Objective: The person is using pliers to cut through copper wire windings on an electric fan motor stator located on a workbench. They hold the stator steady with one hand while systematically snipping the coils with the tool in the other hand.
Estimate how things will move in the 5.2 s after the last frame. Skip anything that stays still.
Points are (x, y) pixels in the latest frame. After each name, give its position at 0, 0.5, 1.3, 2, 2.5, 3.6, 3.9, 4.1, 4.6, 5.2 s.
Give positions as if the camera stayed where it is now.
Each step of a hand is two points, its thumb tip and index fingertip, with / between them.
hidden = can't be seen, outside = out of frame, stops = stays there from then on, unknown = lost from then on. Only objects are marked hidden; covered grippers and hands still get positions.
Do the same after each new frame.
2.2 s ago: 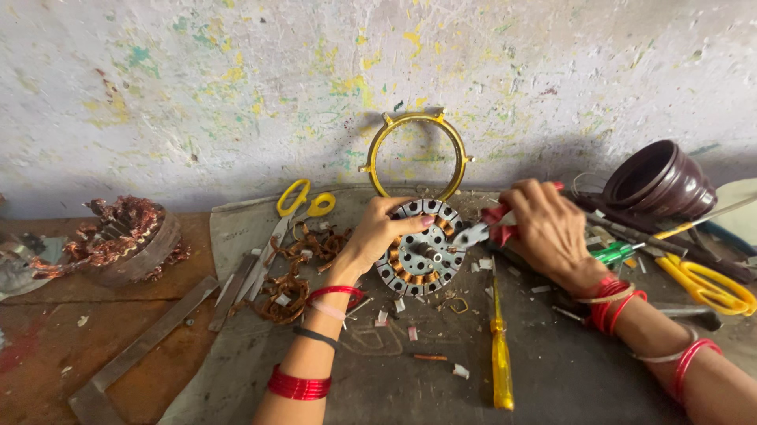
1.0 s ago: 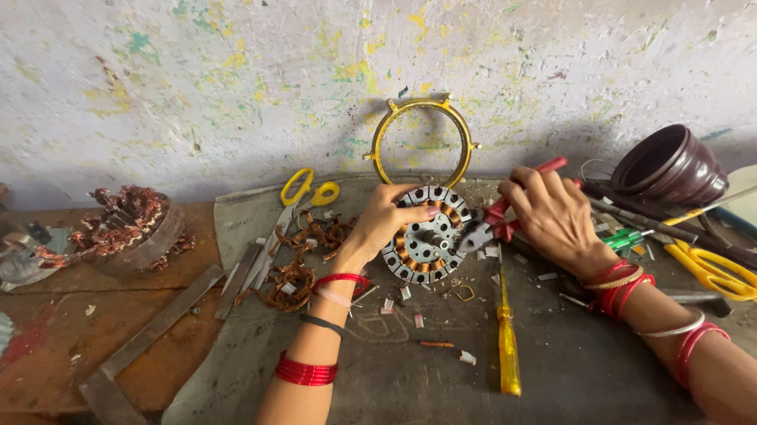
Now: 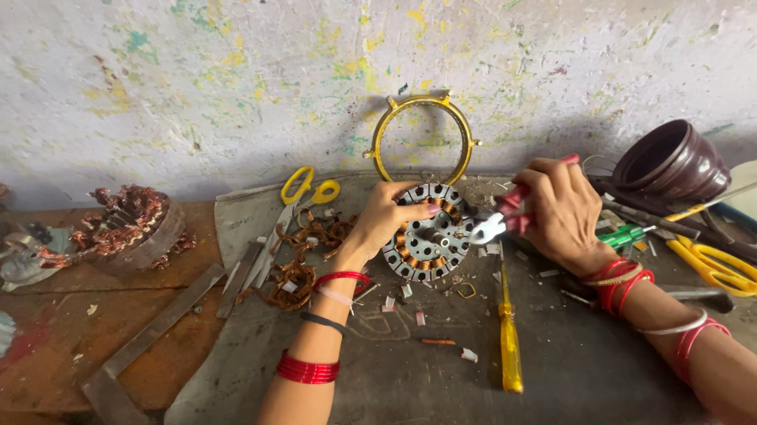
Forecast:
red-handled pliers: (510, 213) (506, 214) (499, 218) (496, 218) (497, 226) (508, 209) stops
left hand: (434, 211)/(439, 197) (433, 213)/(438, 199) (433, 216)/(435, 198) (430, 215)/(432, 191) (431, 215)/(427, 185) (408, 261)/(401, 234) (415, 246)/(417, 219) (419, 222)/(414, 209) (437, 203)/(427, 181) (438, 201)/(429, 186)
right hand: (505, 201)/(520, 173) (512, 215)/(515, 183) (513, 216)/(508, 187) (508, 207)/(506, 188) (506, 228)/(479, 202) (515, 209)/(513, 181) (513, 211)/(514, 183) (519, 207)/(513, 181) (509, 215)/(510, 185) (507, 214)/(506, 190)

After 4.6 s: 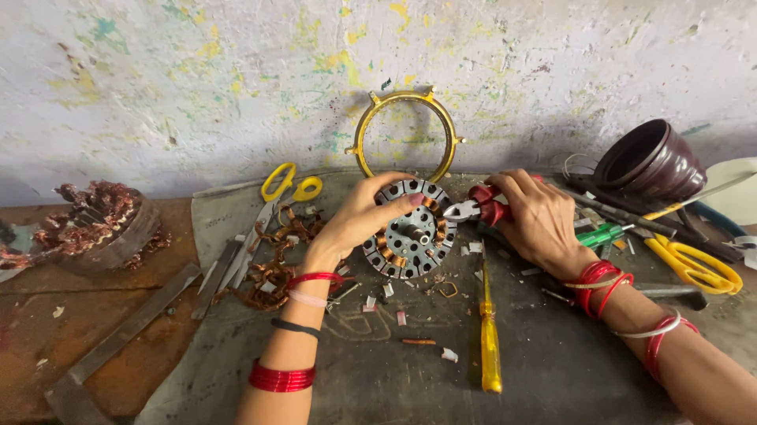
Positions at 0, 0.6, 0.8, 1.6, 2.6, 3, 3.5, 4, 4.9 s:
red-handled pliers: (487, 207) (487, 206) (488, 206) (480, 213) (480, 212) (499, 195) (504, 232) (496, 234) (496, 234)
left hand: (419, 200)/(410, 177) (420, 197)/(412, 182) (420, 199)/(412, 182) (422, 204)/(416, 184) (420, 212)/(417, 185) (422, 192)/(419, 195) (417, 185)/(417, 193) (410, 176)/(415, 196) (411, 174)/(417, 193)
right hand: (492, 212)/(492, 181) (490, 211)/(489, 186) (489, 212)/(488, 187) (492, 220)/(487, 190) (491, 217)/(488, 184) (512, 192)/(516, 169) (534, 241)/(533, 229) (526, 243)/(524, 239) (521, 244)/(528, 243)

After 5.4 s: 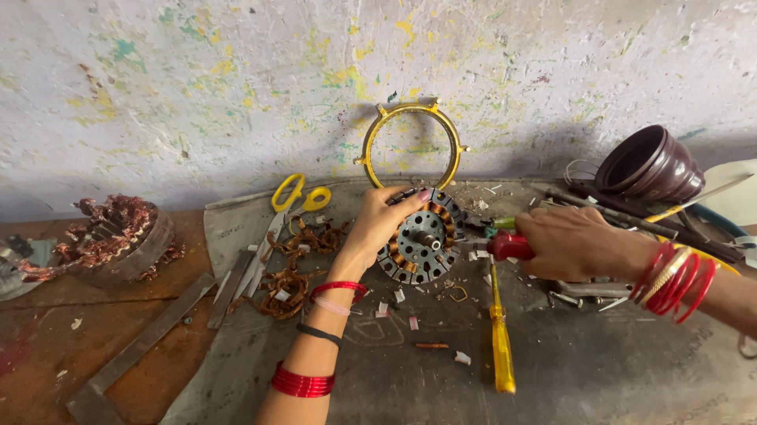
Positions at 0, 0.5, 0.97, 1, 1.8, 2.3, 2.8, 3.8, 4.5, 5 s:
left hand: (427, 194)/(427, 198) (434, 213)/(425, 195) (431, 223)/(428, 206) (431, 223)/(427, 205) (431, 218)/(428, 204) (430, 217)/(424, 199) (431, 212)/(424, 198) stops
right hand: (527, 265)/(534, 244) (536, 275)/(537, 266) (533, 267)/(533, 271) (534, 268)/(537, 272) (515, 250)/(524, 226) (548, 265)/(537, 233) (541, 265)/(530, 233) (535, 258)/(524, 221) (541, 247)/(532, 226) (540, 249)/(528, 216)

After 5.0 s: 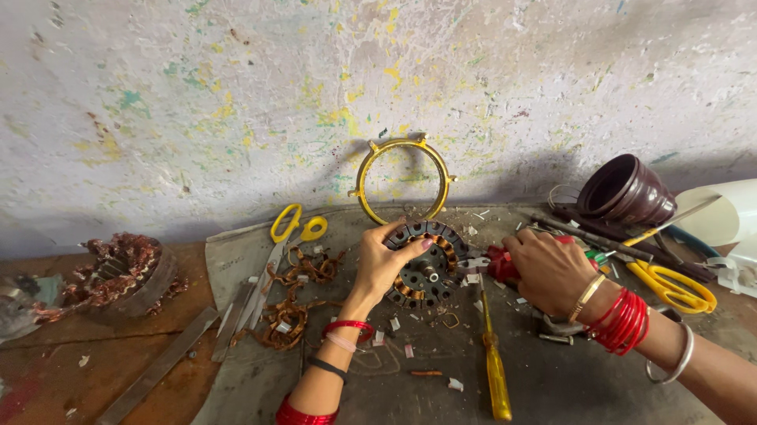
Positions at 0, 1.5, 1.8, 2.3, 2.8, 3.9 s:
right hand: (528, 276)/(516, 245) (531, 284)/(511, 270) (524, 275)/(496, 259) (514, 274)/(496, 251) (531, 270)/(529, 256) (525, 269)/(526, 266)

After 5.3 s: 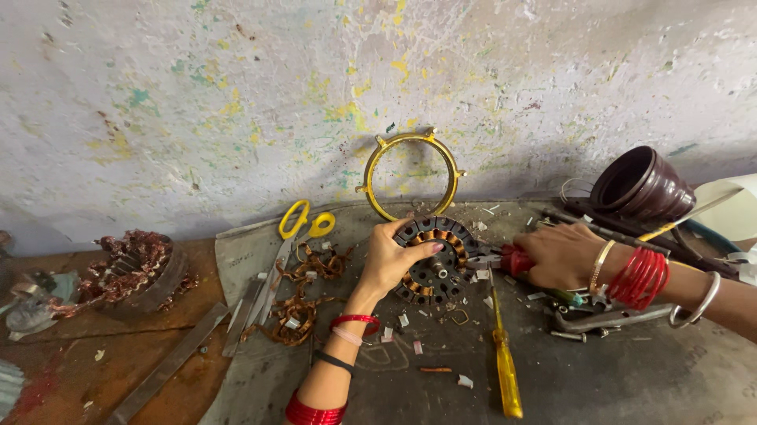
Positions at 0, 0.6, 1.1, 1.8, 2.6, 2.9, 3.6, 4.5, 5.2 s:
red-handled pliers: (511, 260) (511, 258) (512, 255) (514, 255) (512, 253) (507, 256) (507, 260) (514, 257) (515, 242)
right hand: (533, 271)/(532, 259) (535, 266)/(537, 271) (541, 269)/(549, 263) (513, 248)/(526, 230) (535, 258)/(538, 239) (528, 264)/(528, 247) (538, 265)/(543, 262) (541, 269)/(537, 272) (532, 251)/(540, 246)

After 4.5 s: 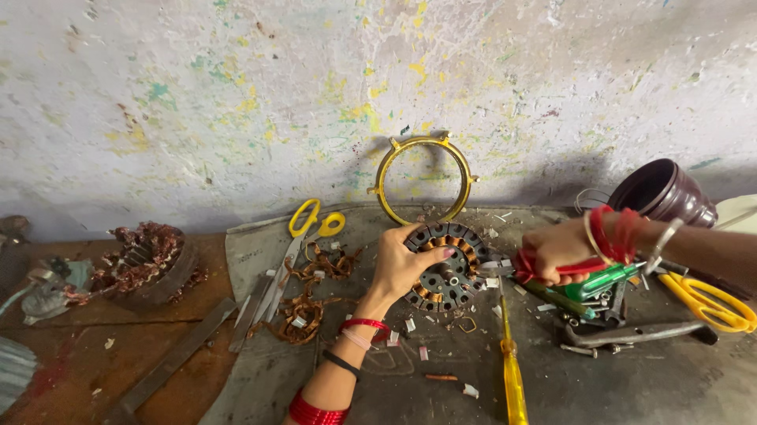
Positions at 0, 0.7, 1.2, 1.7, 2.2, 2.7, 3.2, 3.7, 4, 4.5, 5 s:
red-handled pliers: (526, 267) (529, 252) (523, 267) (518, 271) (520, 270) (522, 270) (528, 274) (541, 265) (534, 275) (524, 274) (524, 273)
right hand: (554, 281)/(550, 283) (546, 261)/(555, 257) (555, 278)/(558, 269) (546, 280)/(545, 276) (550, 275)/(556, 276) (551, 281)/(559, 280) (560, 295)/(560, 300) (564, 281)/(563, 266) (567, 286)/(567, 269) (552, 287)/(553, 270) (556, 285)/(560, 280)

